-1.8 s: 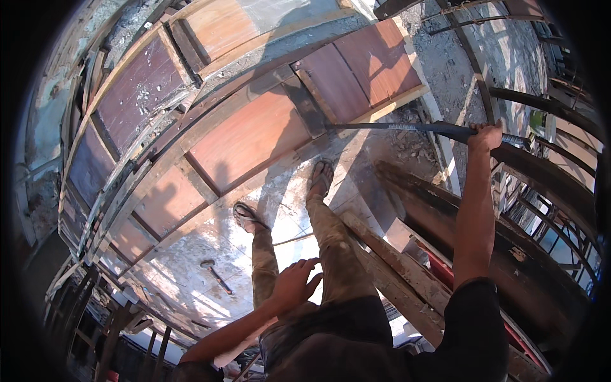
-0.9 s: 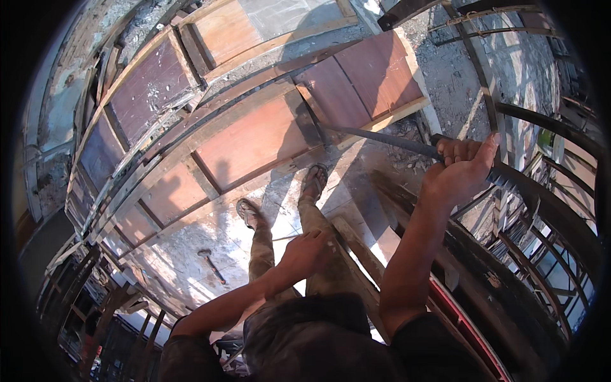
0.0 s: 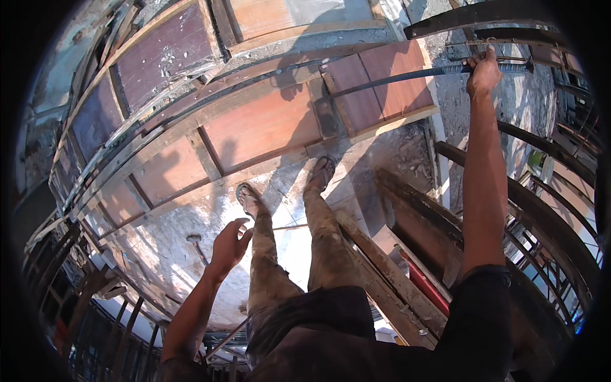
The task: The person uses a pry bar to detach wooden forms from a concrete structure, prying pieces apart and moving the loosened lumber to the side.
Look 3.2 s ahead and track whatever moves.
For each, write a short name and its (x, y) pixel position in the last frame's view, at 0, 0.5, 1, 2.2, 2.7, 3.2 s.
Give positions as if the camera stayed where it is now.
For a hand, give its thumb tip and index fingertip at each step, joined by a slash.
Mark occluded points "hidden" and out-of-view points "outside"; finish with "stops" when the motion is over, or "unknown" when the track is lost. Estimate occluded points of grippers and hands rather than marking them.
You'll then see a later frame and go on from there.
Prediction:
long steel pry bar: (425, 73) (424, 101) (429, 100) (194, 132) (187, 120) (183, 112)
short reddish plywood form panel: (378, 88) (379, 87) (390, 85) (386, 84) (377, 88) (383, 89)
left hand: (252, 231)/(247, 220) (284, 234)/(278, 226) (306, 200)/(300, 193) (58, 141)/(78, 136) unknown
right hand: (487, 46)/(478, 51) (497, 104)/(491, 107) (495, 103)/(485, 110) (251, 137)/(268, 111) (344, 136)/(355, 125) (370, 139)/(376, 134)

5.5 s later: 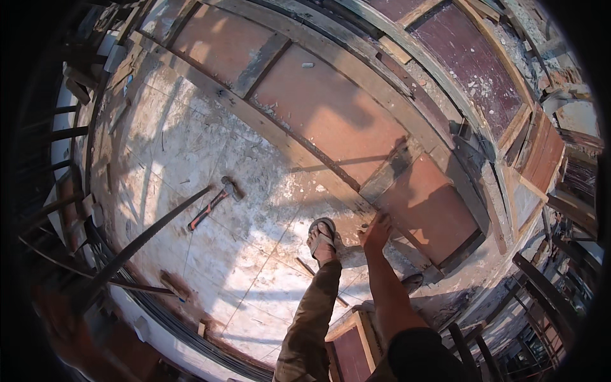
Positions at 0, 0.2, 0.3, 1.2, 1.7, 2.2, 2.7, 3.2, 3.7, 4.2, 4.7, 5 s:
long steel pry bar: hidden hidden hidden (68, 238) (78, 210) (104, 194) (125, 210) (137, 201) (160, 196) (136, 216) hidden hidden
long timber-framed plywood form panel: (320, 115) (326, 116) (325, 113) (328, 45) (325, 37) (358, 55) (377, 63) (378, 68) (375, 59) (350, 58) (327, 44) (328, 51)
right hand: (366, 230)/(383, 213) (379, 227)/(388, 209) (379, 228)/(387, 210) (495, 185)/(492, 173) (500, 178)/(495, 162) (507, 161)/(507, 154) (494, 164)/(517, 152) (491, 170)/(514, 162) (494, 179)/(514, 163) (487, 198)/(504, 178) (480, 203)/(497, 184) (476, 210)/(491, 188)

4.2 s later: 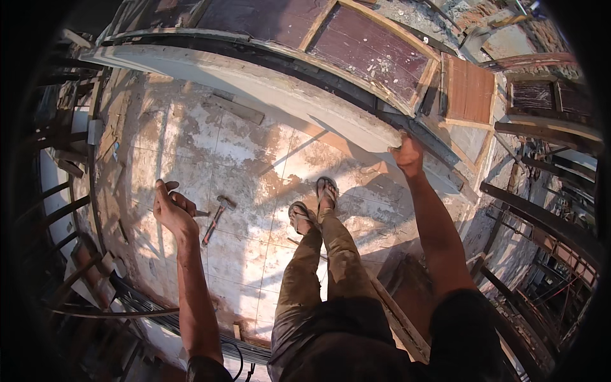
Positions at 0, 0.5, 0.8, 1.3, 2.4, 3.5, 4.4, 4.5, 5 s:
long steel pry bar: (195, 212) (131, 254) hidden hidden hidden hidden (408, 149) (410, 161) (490, 213)
long timber-framed plywood form panel: (272, 93) (254, 84) (258, 88) (245, 89) (337, 99) stops
left hand: (157, 183)/(174, 186) (55, 211)/(84, 232) unknown
right hand: (391, 151)/(402, 133) (391, 156)/(400, 139) (386, 162)/(394, 143) (376, 168)/(388, 151) unknown

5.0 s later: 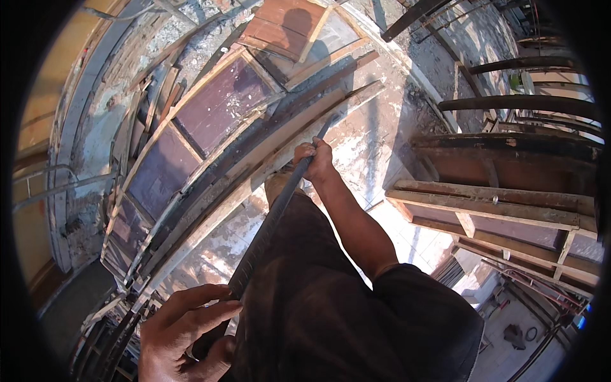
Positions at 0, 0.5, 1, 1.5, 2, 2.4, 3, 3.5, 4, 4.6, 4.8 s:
long steel pry bar: (277, 208) (290, 177) (275, 200) (322, 179) (382, 191) (398, 171) (240, 202) (262, 190) (269, 181) (260, 198) (242, 190)
left hand: (217, 340)/(233, 305) (294, 340)/(264, 340) (265, 342)/(237, 335) (339, 322)/(354, 314) (450, 333)/(458, 324) (478, 328)/(491, 294) (190, 287)/(186, 272) (207, 269)/(202, 267) (211, 243)/(206, 242) (196, 275)/(191, 280) (183, 282)/(178, 289)
right hand: (312, 136)/(310, 145) (320, 121)/(318, 129) (309, 128)/(311, 137) (326, 121)/(331, 127) (347, 129)/(352, 132) (352, 119)/(355, 123) (286, 138)/(285, 142) (275, 162)/(276, 167) (271, 164)/(270, 168) (262, 176)/(260, 181) (243, 171)/(244, 176)

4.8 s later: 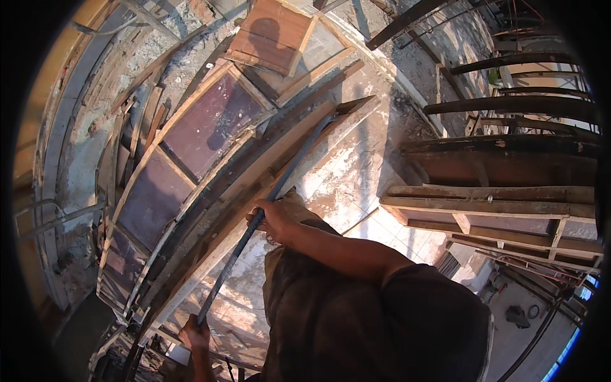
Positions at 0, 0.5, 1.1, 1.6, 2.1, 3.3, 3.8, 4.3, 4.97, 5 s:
long steel pry bar: (258, 218) (297, 216) (276, 242) (301, 246) (408, 158) (476, 59) (448, 53) (442, 46) (480, 72) (484, 74)
left hand: (203, 315)/(198, 323) (212, 329)/(204, 336) (214, 333)/(207, 340) (221, 320)/(214, 326) (240, 305)/(221, 292) (183, 230)/(168, 205) (193, 233)/(183, 213) (196, 230)/(188, 210) (250, 145)/(247, 123) (264, 138)/(260, 114)
right hand: (259, 198)/(259, 203) (385, 114)/(371, 116) (415, 115)/(413, 110) (288, 283)/(262, 259) (386, 155)/(391, 169) (532, 32)/(523, 40) (500, 6)/(497, 14) (484, 9)/(487, 12) (531, 62)/(520, 67) (528, 62)/(516, 68)

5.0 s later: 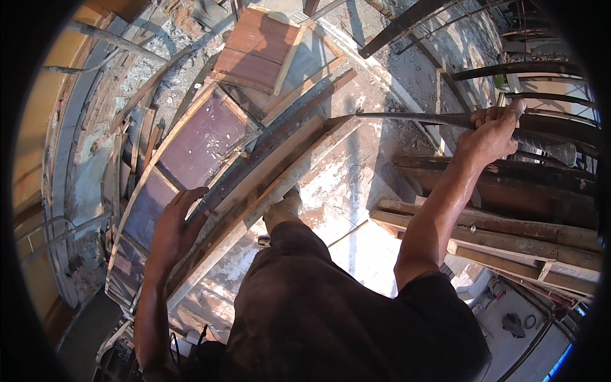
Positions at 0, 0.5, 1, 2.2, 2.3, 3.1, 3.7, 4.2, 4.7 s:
long steel pry bar: (449, 118) (280, 209) (285, 194) outside outside (226, 337) (240, 373) (205, 334) (179, 322)
left hand: (206, 215)/(203, 191) (204, 342)/(169, 237) (239, 265)/(226, 239) (227, 337)/(202, 346) (224, 339)/(199, 352) (230, 338)/(230, 336) (245, 376)/(234, 374) outside outside
right hand: (514, 99)/(496, 108) (251, 196)/(264, 205) (248, 244)/(244, 241) outside outside (219, 381)/(198, 376) (248, 350)/(244, 338) (226, 328)/(227, 318) (210, 317)/(214, 308)

